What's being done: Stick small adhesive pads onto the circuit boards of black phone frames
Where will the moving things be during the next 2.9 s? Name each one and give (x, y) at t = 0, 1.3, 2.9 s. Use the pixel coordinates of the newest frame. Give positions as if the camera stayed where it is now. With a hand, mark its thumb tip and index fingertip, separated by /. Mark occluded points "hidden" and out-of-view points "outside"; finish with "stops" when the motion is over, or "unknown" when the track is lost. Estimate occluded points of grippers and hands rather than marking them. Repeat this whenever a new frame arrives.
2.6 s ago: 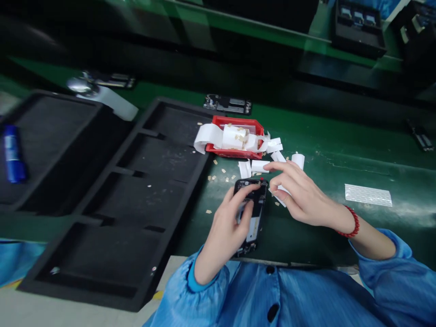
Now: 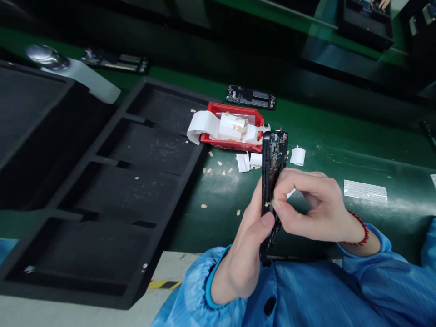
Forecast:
black phone frame: (272, 194) (274, 192) (257, 190)
small adhesive strip: (270, 204) (270, 206) (241, 201)
left hand: (273, 201)/(289, 166) (270, 197)/(286, 162) (231, 199)/(248, 171)
right hand: (272, 208)/(287, 218) (273, 207)/(287, 218) (271, 203)/(255, 206)

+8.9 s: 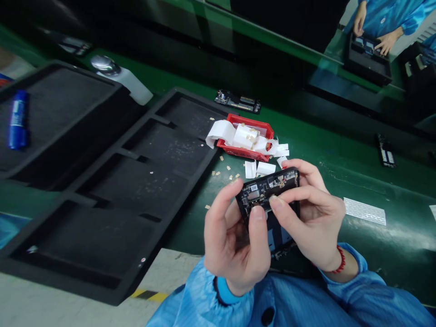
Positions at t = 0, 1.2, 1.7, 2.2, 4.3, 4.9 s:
black phone frame: (274, 214) (272, 212) (269, 218) (232, 209) (271, 210) (285, 199)
left hand: (257, 205)/(238, 180) (261, 192)/(246, 173) (264, 207)/(251, 182) (230, 197)/(231, 189) (259, 189)/(269, 193) (276, 214)/(285, 182)
right hand: (268, 199)/(273, 210) (280, 199)/(276, 198) (267, 189)/(274, 191) (284, 192)/(281, 189) (276, 210)/(282, 214) (289, 209)/(301, 216)

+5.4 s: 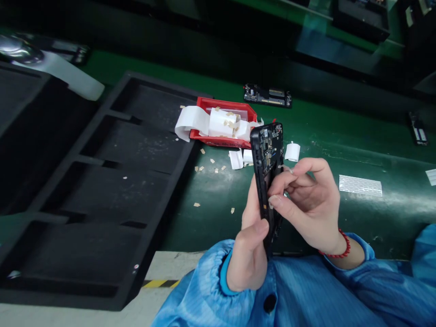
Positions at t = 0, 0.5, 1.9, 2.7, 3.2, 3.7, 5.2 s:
black phone frame: (269, 189) (270, 183) (269, 192) (279, 181) (279, 182) (270, 180) (277, 184)
small adhesive strip: (287, 169) (286, 173) (328, 131) (297, 167) (302, 171) (296, 165) (293, 168)
left hand: (259, 212)/(272, 167) (269, 211)/(270, 159) (238, 198)/(264, 161) (268, 217)/(273, 161) (278, 214)/(264, 155) (264, 215)/(255, 160) (264, 213)/(270, 154)
right hand: (266, 204)/(295, 180) (264, 212)/(292, 184) (292, 182)/(327, 146) (271, 219)/(302, 176) (276, 213)/(310, 184) (272, 210)/(308, 179) (271, 217)/(302, 178)

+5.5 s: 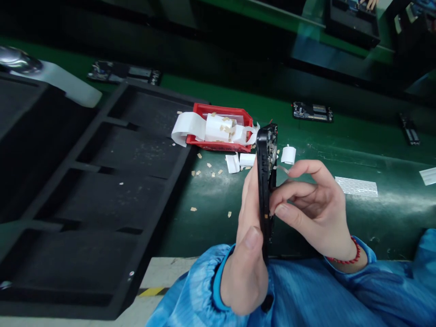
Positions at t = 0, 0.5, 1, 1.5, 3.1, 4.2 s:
black phone frame: (267, 189) (268, 188) (270, 187) (273, 189) (275, 184) (280, 188)
small adhesive strip: (283, 170) (286, 174) (284, 173) (286, 172) (292, 166) (334, 153)
left hand: (249, 218)/(262, 160) (254, 215)/(265, 155) (257, 226)/(265, 158) (260, 227)/(265, 156) (288, 216)/(267, 158) (256, 181)/(280, 160)
right hand: (269, 208)/(289, 178) (266, 217)/(293, 182) (270, 220)/(294, 184) (270, 226)/(295, 183) (277, 209)/(300, 177) (301, 205)/(333, 161)

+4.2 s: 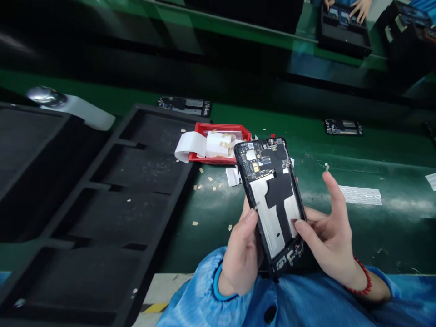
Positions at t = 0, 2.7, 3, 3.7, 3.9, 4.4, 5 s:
black phone frame: (274, 205) (320, 119) stops
black phone frame: (343, 127) (352, 133) (363, 125) (258, 208) (265, 220) (262, 214) (264, 208)
small adhesive strip: (326, 167) hidden hidden hidden (272, 208) (265, 218) (267, 217)
left hand: (249, 201)/(274, 177) (262, 177)/(264, 172) (260, 173)/(263, 169) (262, 220)/(274, 191) (248, 208)/(269, 199) (252, 222)/(265, 178) (274, 216)/(269, 167)
right hand: (296, 221)/(326, 175) (353, 124)/(355, 117) (356, 127)/(364, 108) (298, 203)/(299, 177) (274, 227)/(281, 220) (262, 218)/(274, 230) (262, 217)/(277, 228)

